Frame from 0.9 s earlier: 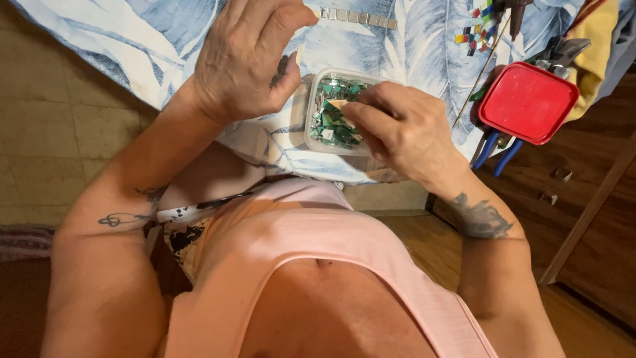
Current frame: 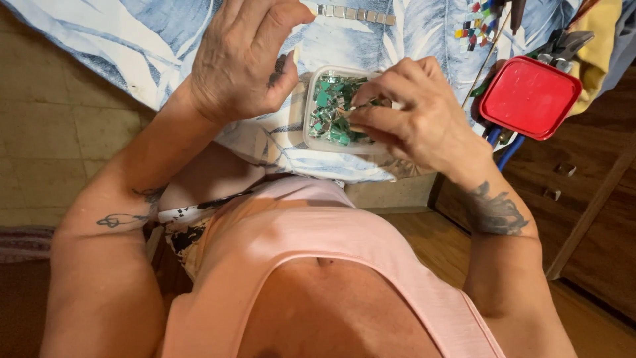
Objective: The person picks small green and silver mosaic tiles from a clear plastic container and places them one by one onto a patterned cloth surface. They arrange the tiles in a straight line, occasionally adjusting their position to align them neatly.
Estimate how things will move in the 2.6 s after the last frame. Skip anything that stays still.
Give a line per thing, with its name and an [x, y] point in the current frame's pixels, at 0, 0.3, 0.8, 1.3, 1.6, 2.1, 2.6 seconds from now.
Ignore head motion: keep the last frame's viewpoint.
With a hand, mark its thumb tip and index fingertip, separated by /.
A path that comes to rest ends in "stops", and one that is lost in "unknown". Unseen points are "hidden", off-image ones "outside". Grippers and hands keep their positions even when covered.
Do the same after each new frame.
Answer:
small silver mosaic tile: hidden hidden [423, 17] [418, 8] [415, 7] [410, 10] [417, 15]
left hand: [284, 50]/[302, 22] [285, 50]/[304, 20] [290, 28]/outside [279, 29]/outside [279, 26]/outside [295, 45]/outside [354, 146]/[329, 56]
right hand: [351, 126]/[351, 110] [330, 105]/[333, 105] [426, 16]/[431, 8] [419, 22]/[422, 8] [416, 18]/[415, 8] [414, 23]/[414, 10] [433, 86]/[438, 73]

